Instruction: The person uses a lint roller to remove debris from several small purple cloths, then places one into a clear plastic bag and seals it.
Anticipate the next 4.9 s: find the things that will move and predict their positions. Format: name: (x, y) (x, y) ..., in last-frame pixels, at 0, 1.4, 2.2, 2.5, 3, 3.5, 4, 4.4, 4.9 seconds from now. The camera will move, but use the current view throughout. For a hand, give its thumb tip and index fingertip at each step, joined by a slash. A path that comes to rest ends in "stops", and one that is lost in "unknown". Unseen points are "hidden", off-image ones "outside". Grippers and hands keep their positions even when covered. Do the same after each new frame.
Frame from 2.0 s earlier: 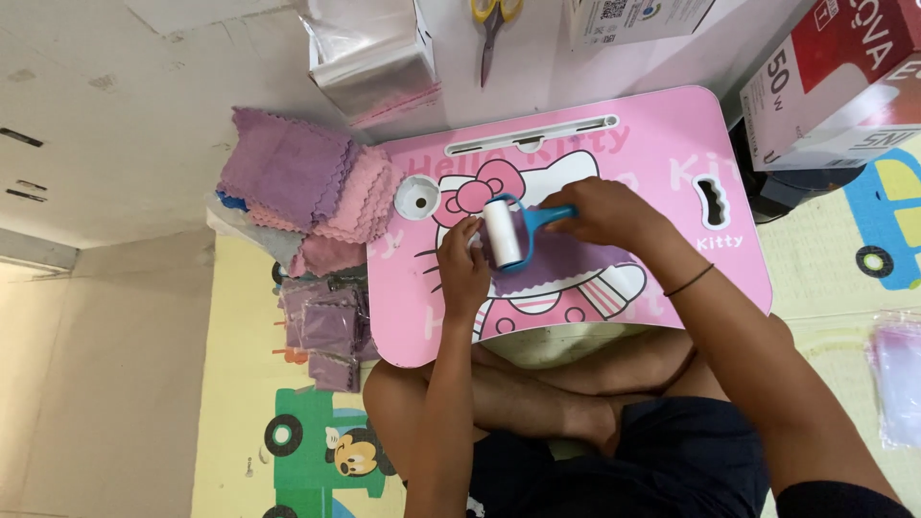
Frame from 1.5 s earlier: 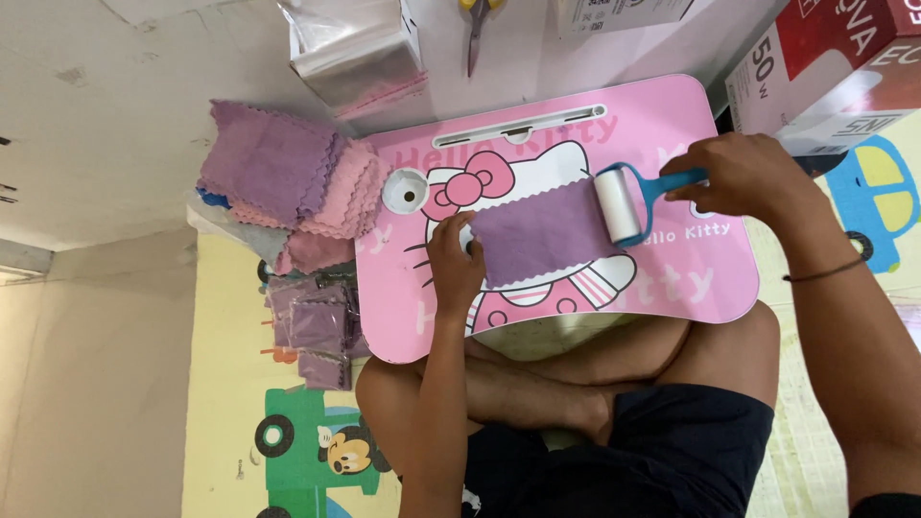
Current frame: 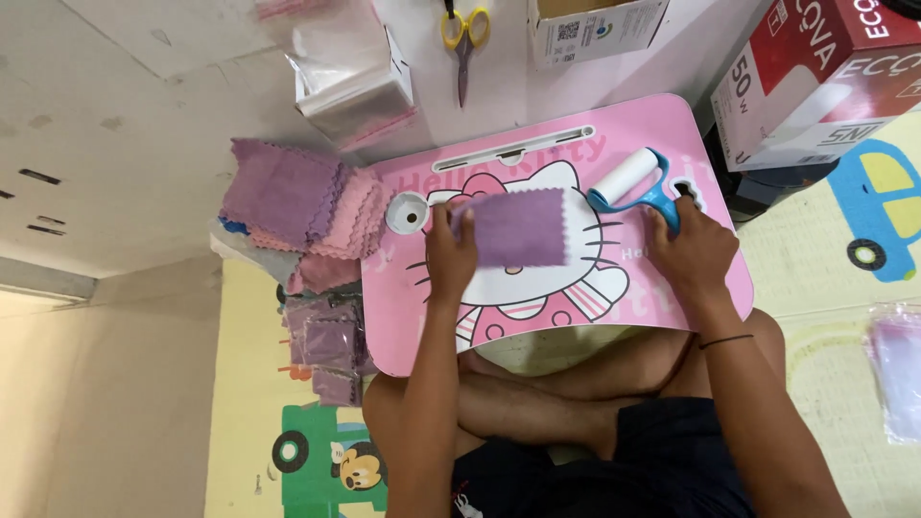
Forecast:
blue lint roller: (642, 187) (645, 190) (619, 216) (573, 220) (473, 230) (534, 229) (597, 230) (568, 248) (487, 274)
purple and grey cloth: (512, 229) (491, 244) (527, 250) (515, 253) (507, 270) (503, 269) (505, 259) (506, 250) (506, 250)
left hand: (470, 214)/(461, 209) (494, 262)/(490, 242) (531, 273)/(526, 236) (449, 260)/(450, 229) (428, 259)/(429, 231) (453, 262)/(445, 236) (450, 227)/(452, 224) (472, 218)/(476, 209) (468, 211)/(479, 210)
right hand: (650, 211)/(678, 223) (656, 211)/(677, 217) (645, 230)/(647, 210) (599, 225)/(596, 207) (495, 230)/(488, 217) (561, 233)/(555, 215) (624, 228)/(614, 205) (602, 248)/(583, 225) (515, 276)/(506, 262)

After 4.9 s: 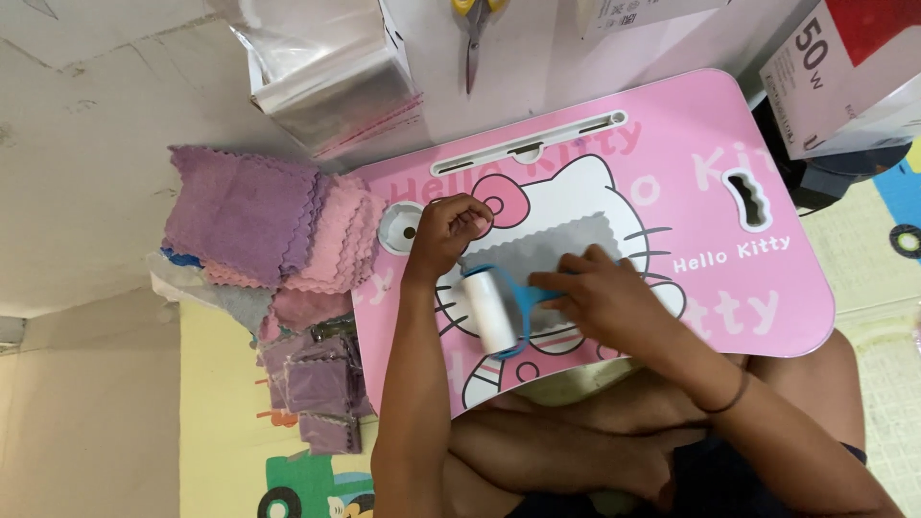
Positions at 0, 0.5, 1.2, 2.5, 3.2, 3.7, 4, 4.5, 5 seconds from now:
blue lint roller: (512, 302) (670, 252) (607, 229) (596, 262) (564, 256) (548, 308) (486, 242) (547, 314) (527, 312)
left hand: (482, 225)/(493, 222) (504, 264)/(534, 235) (519, 252)/(545, 222) (491, 232)/(498, 202) (478, 223)/(490, 195) (469, 216)/(484, 203) (426, 201)/(461, 187) (479, 231)/(489, 230) (491, 240)/(497, 237)
right hand: (547, 303)/(533, 285) (709, 269)/(731, 240) (642, 268)/(621, 228) (622, 301)/(615, 259) (595, 310)/(577, 258) (589, 353)/(558, 298) (530, 293)/(499, 251) (595, 373)/(561, 314) (573, 371)/(537, 314)

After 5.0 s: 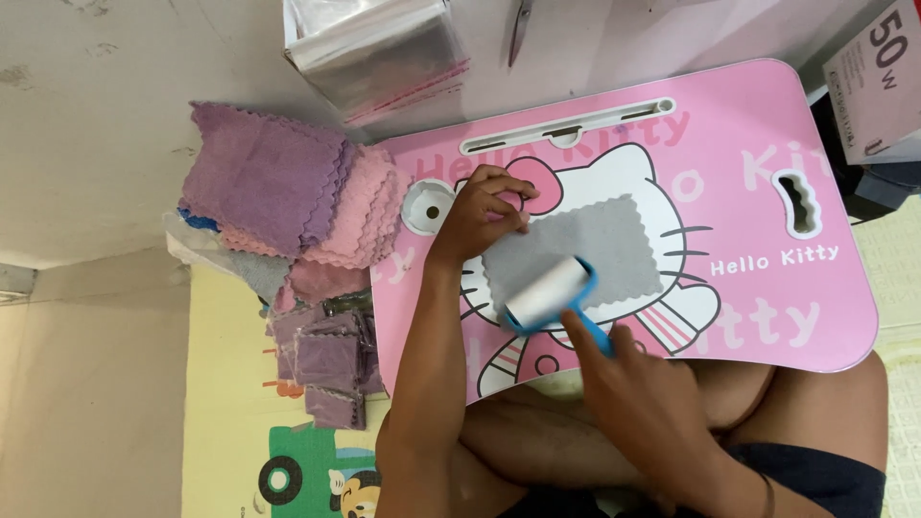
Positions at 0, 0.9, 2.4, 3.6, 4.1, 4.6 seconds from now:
blue lint roller: (561, 302) (686, 293) (724, 141) stops
purple and grey cloth: (570, 253) (567, 256) (557, 251) (535, 172) (542, 202) (543, 197)
left hand: (526, 224)/(532, 221) (543, 230)/(543, 212) (480, 169)/(517, 166) (510, 180)/(492, 196) (483, 196)/(506, 187) (482, 190)/(499, 179)
right hand: (606, 366)/(574, 305) (747, 320)/(715, 296) (576, 228)/(549, 190) (566, 174)/(569, 158) (585, 179)/(567, 182) (583, 156)/(560, 162)

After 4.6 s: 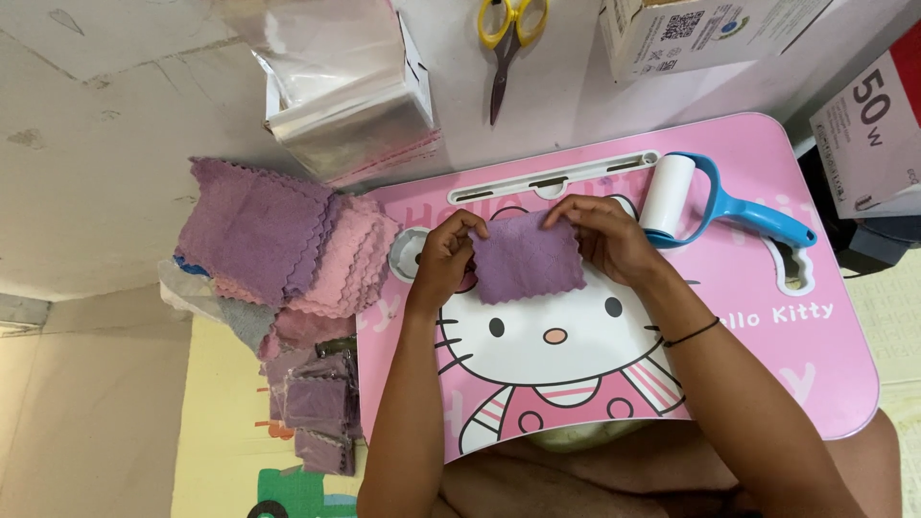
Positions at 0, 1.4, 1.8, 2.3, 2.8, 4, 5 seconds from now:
blue lint roller: (708, 203) (708, 203) (708, 203) (708, 203) (610, 240) (575, 269) (630, 272)
purple and grey cloth: (527, 258) (529, 261) (535, 280) (541, 293) stops
left hand: (469, 247)/(485, 237) (497, 237)/(499, 222) (509, 263)/(511, 246) (500, 255)/(504, 244) (490, 241)/(499, 236) (477, 248)/(496, 229) (504, 262)/(504, 253)
right hand: (568, 215)/(546, 220) (554, 227)/(547, 206) (544, 239)/(546, 238) (715, 190)/(713, 167) (658, 257)/(634, 221) (623, 256)/(584, 260) (689, 275)/(649, 264)

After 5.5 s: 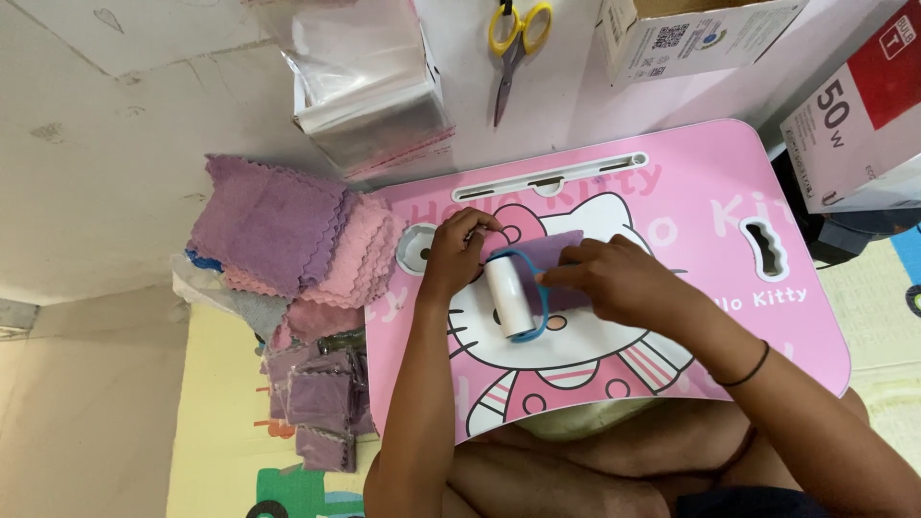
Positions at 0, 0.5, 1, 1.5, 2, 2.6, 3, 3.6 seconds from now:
blue lint roller: (527, 289) (628, 250) (530, 262) (650, 247) (667, 216) (666, 220) (666, 220) (633, 255)
purple and grey cloth: (548, 270) (545, 273) (562, 281) (544, 269) (542, 270) (529, 257) (542, 251) (552, 280)
left hand: (479, 235)/(498, 228) (506, 253)/(505, 236) (483, 220)/(505, 213) (508, 246)/(510, 235) (513, 254)/(506, 240) (471, 214)/(490, 213) (493, 234)/(496, 225) (508, 259)/(516, 239)
right hand: (599, 294)/(547, 284) (678, 247)/(650, 242) (578, 256)/(544, 255) (695, 262)/(671, 244) (726, 227)/(689, 189) (541, 230)/(538, 227) (658, 246)/(642, 212) (696, 251)/(652, 231)

